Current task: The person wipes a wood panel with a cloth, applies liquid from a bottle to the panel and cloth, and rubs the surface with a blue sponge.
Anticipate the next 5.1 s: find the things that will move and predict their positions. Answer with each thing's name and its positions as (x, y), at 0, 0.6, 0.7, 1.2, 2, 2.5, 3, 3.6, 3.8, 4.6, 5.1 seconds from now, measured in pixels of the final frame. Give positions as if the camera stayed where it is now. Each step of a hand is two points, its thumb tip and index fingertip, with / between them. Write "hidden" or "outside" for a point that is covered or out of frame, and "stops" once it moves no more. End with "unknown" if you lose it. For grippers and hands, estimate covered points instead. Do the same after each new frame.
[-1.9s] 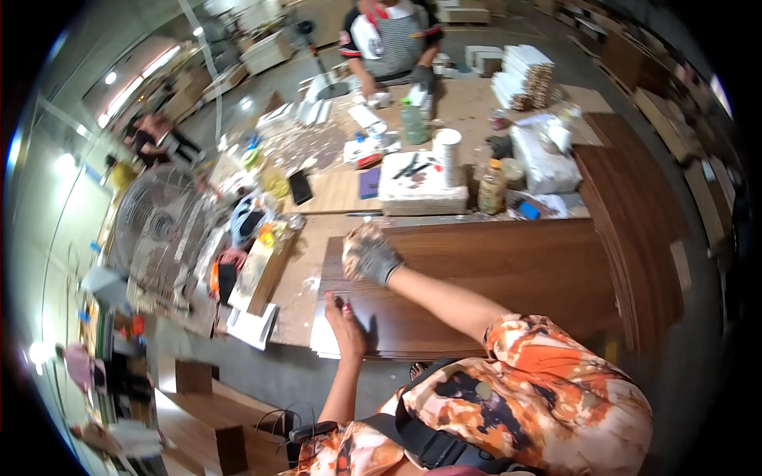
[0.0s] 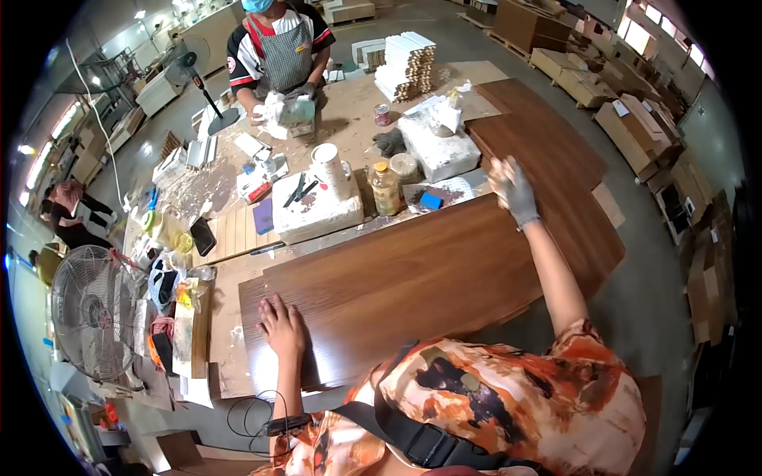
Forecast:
stained orange-and-white cloth: (501, 176) (380, 173) (392, 163) (386, 172) (387, 172) (394, 168) (381, 165) (400, 164) (448, 133) (526, 171) (588, 168)
bottle of yellowish liquid with orange cap: (386, 190) (386, 190) (401, 191) (393, 198) (397, 200) (410, 197) (396, 201) (407, 195) (411, 165) (484, 215) (627, 158)
left hand: (302, 305)/(284, 291) (287, 312)/(271, 300) (290, 312)/(274, 299) (290, 316)/(273, 304) stops
right hand: (504, 171)/(499, 166) (375, 168)/(374, 161) (384, 160)/(383, 149) (387, 164)/(386, 153) (383, 175)/(390, 162) (378, 176)/(379, 162) (377, 176)/(379, 166) (394, 167)/(397, 153) (444, 133)/(444, 123) (536, 177)/(544, 163) (604, 164)/(591, 138)

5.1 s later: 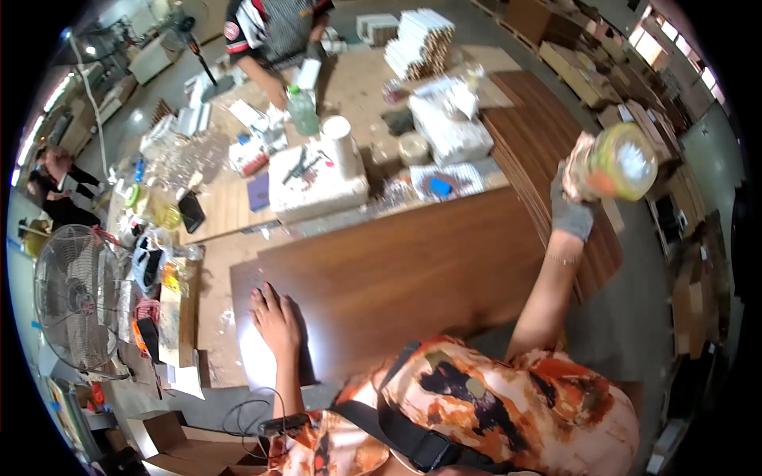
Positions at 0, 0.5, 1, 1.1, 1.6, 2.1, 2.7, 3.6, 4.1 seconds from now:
stained orange-and-white cloth: (577, 167) (388, 156) (370, 156) (378, 150) (403, 225) (484, 201) (302, 238) (432, 244) (506, 247)
bottle of yellowish liquid with orange cap: (616, 163) (388, 182) (383, 187) (387, 185) (382, 173) stops
left hand: (279, 302)/(261, 288) (276, 316)/(262, 295) (214, 297)/(179, 267) (249, 305)/(205, 269) (219, 376)/(161, 323) (263, 312)/(238, 289) (307, 330)/(272, 315) (312, 306)/(287, 287) (302, 270)/(286, 252)
right hand: (593, 165)/(584, 140) (392, 156)/(394, 136) (366, 162)/(367, 148) (375, 155)/(375, 142) (400, 237)/(396, 227) (477, 203)/(482, 191) (300, 256)/(293, 234) (433, 250)/(439, 235) (491, 257)/(495, 245)

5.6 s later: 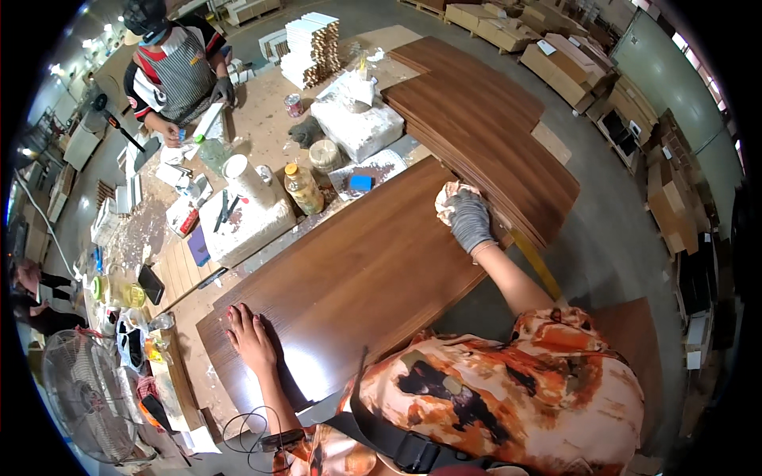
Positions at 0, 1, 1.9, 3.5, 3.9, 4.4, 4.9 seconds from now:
stained orange-and-white cloth: (454, 200) (446, 174) (379, 203) (503, 210) (509, 228) (524, 242) (563, 177)
dark brown wood panel: (355, 274) (355, 274) (355, 274) (355, 274) (365, 273) (372, 292) (369, 328)
right hand: (450, 199)/(452, 196) (440, 170)/(439, 171) (395, 185)/(386, 196) (490, 217)/(495, 206) (506, 206)/(504, 202) (524, 234)/(523, 228) (563, 159)/(558, 162)

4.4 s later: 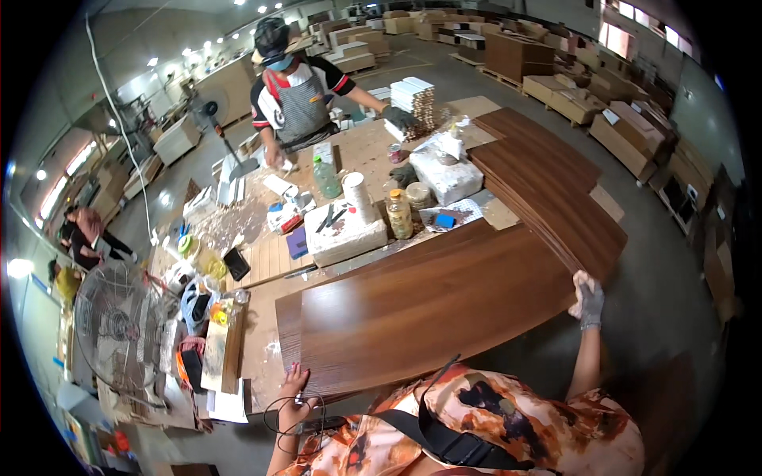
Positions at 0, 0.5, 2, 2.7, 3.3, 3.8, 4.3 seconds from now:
stained orange-and-white cloth: (580, 290) (609, 217) (544, 241) (542, 233) (514, 228) stops
dark brown wood panel: (441, 305) (436, 300) (423, 299) (442, 293) (432, 289) stops
left hand: (315, 400)/(306, 371) (248, 332)/(243, 323) (316, 349)/(301, 356) (322, 252)/(311, 235) (373, 342)/(369, 324) (315, 225)/(316, 217) (250, 221)/(267, 197)
right hand: (580, 282)/(580, 278) (607, 200)/(605, 204) (537, 231)/(544, 241) (533, 230)/(543, 231) (504, 232)/(506, 222) stops

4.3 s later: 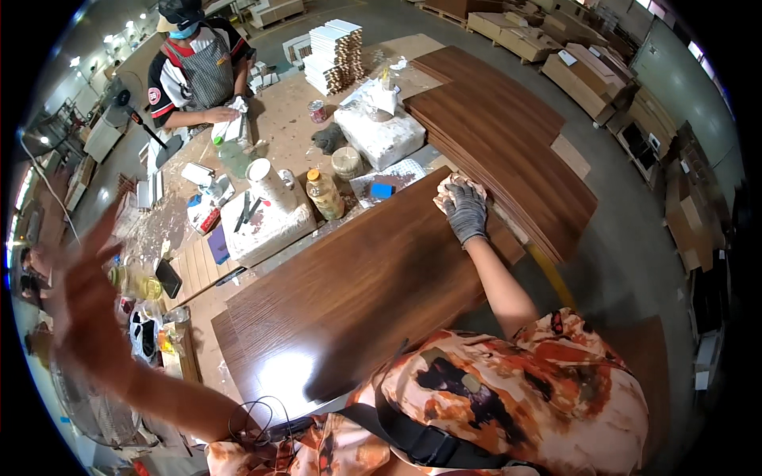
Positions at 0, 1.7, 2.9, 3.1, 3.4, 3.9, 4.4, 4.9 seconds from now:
stained orange-and-white cloth: (457, 192) (428, 212) (261, 284) (251, 302) (349, 231) (488, 202) hidden hidden
left hand: (145, 286)/(156, 244) (236, 275)/(224, 262) (254, 332)/(242, 326) (251, 330)/(240, 324) (250, 333)/(237, 328) (297, 329)/(266, 313) (299, 293)/(281, 276) (303, 298)/(286, 278)
right hand: (445, 199)/(448, 185) (433, 207)/(432, 206) (257, 298)/(250, 281) (250, 322)/(241, 303) (351, 222)/(345, 227) (478, 207)/(481, 196) (477, 32)/(479, 12) (393, 127)/(390, 118)

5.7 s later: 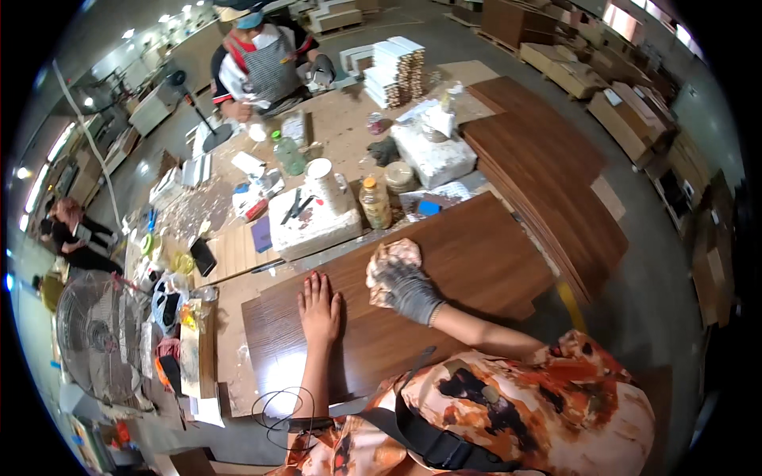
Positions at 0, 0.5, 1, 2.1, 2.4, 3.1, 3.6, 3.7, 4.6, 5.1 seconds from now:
stained orange-and-white cloth: (391, 268) (482, 200) (483, 191) (356, 247) (366, 242) stops
dark brown wood panel: (411, 289) (411, 289) (399, 302) (398, 313) (400, 311) (400, 302) (406, 300) (405, 299) (395, 307) (395, 307)
small blue sponge: (429, 207) (429, 207) (429, 207) (429, 207) (429, 207) (467, 177) (497, 195) (495, 197) (509, 151) (414, 260)
left hand: (336, 296)/(321, 276) (326, 310)/(316, 291) (184, 326)/(180, 307) (281, 292)/(275, 292) (279, 293)/(275, 292) (280, 293)/(274, 293) (282, 292)/(276, 293) (281, 292)/(274, 294) (239, 286)/(237, 276) (293, 324)/(291, 307)
right hand: (382, 288)/(379, 264) (455, 207)/(462, 197) (485, 184)/(487, 186) (349, 253)/(350, 247) (458, 122)/(437, 122) (463, 181)/(467, 176) (496, 198)/(502, 195) (494, 199)/(500, 196) (514, 159)/(511, 149) (422, 260)/(415, 246)

